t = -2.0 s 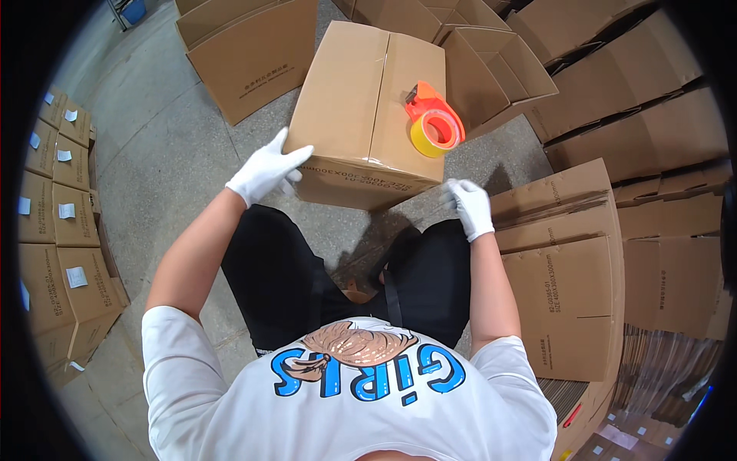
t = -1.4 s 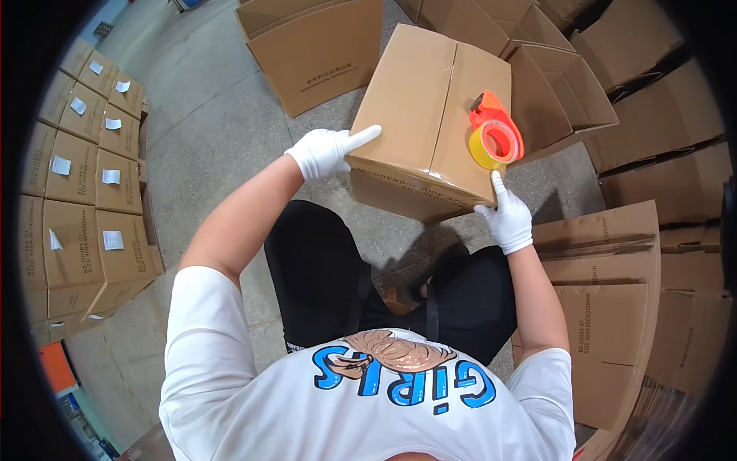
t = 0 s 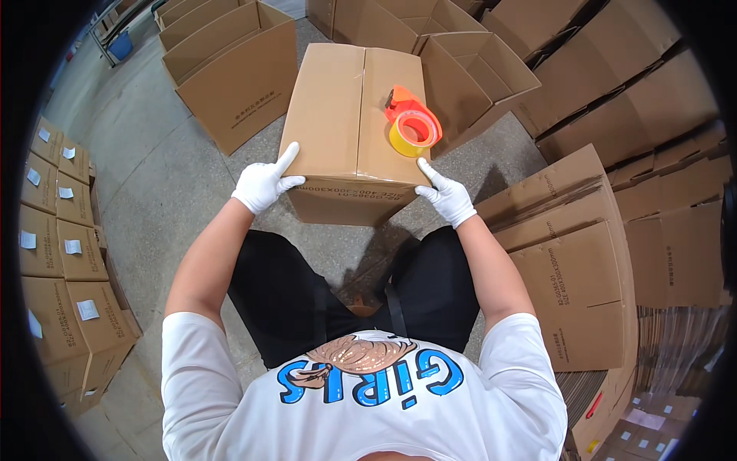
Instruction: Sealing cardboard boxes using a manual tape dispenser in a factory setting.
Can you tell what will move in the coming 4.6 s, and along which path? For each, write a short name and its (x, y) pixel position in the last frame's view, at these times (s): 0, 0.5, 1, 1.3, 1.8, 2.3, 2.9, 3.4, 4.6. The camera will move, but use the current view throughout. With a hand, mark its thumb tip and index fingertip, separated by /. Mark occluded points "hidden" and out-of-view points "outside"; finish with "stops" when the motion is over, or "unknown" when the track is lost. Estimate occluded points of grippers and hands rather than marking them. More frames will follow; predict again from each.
taped cardboard box: (355, 129) (355, 136) (353, 134) (356, 130) (326, 180) (340, 176) (374, 149) (350, 137) (349, 134)
orange tape dispenser with yellow roll: (412, 123) (412, 123) (412, 123) (412, 123) (390, 154) (414, 255) (462, 191) (420, 159) (453, 190)
left hand: (299, 182)/(296, 145) (308, 202)/(301, 164) (304, 200)/(298, 164) (300, 209)/(299, 172) (355, 288)/(363, 274) (247, 143)/(235, 152) (269, 138)/(250, 131) (291, 156)/(266, 151) (362, 211)/(349, 183)
right hand: (416, 192)/(421, 159) (402, 197)/(426, 162) (340, 204)/(371, 171) (311, 223)/(303, 198) (409, 147)/(416, 142) (404, 251)/(409, 230) (453, 190)/(455, 181) (417, 164)/(412, 156) (448, 205)/(455, 179)

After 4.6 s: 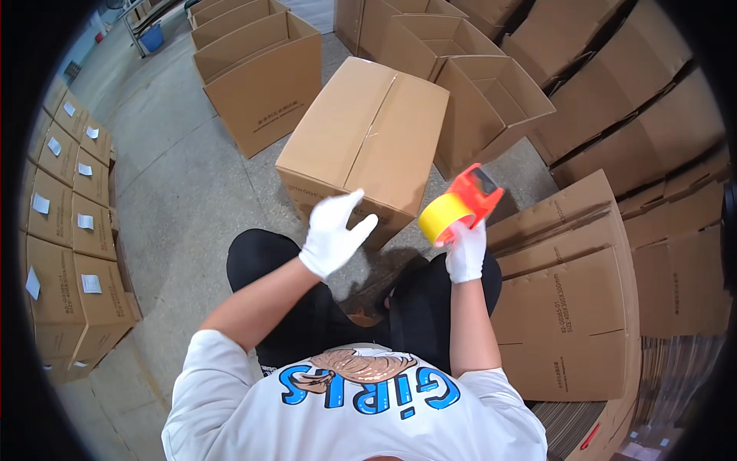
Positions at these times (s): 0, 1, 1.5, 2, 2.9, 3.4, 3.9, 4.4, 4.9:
orange tape dispenser with yellow roll: (459, 207) (393, 268) (499, 251) (481, 240) (455, 242) (391, 155) stops
left hand: (369, 220)/(359, 192) (357, 245)/(362, 247) (243, 154)/(243, 163) (269, 157)/(264, 163) (267, 174)/(253, 151) (274, 177)/(286, 145) (264, 173)/(287, 147) (282, 180)/(291, 146) (278, 171)/(286, 156)
right hand: (454, 222)/(462, 197) (416, 274)/(420, 245) (514, 259)/(519, 232) (500, 248)/(500, 219) (440, 237)/(442, 228) (393, 160)/(402, 153) (424, 196)/(431, 193) (405, 225)/(410, 192) (401, 219)/(413, 190)

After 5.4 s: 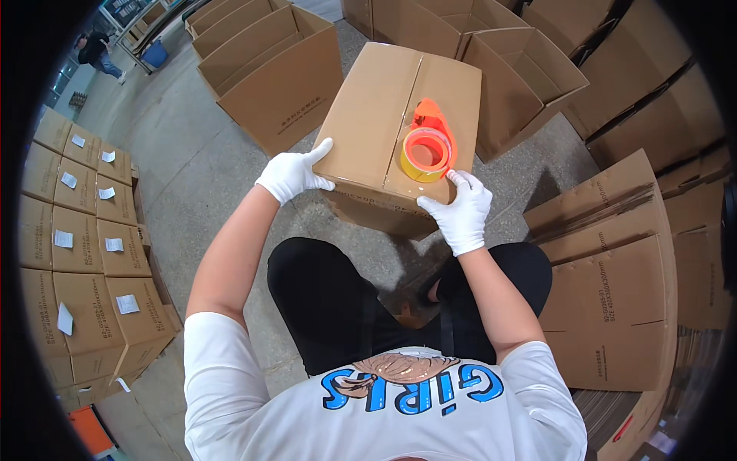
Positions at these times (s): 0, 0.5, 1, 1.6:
left hand: (329, 187)/(328, 140) (317, 187)/(329, 146) (315, 189)/(328, 146) (363, 191)/(363, 140)
right hand: (428, 202)/(455, 176) (362, 231)/(361, 212) (427, 209)/(421, 210) (454, 155)/(478, 143)

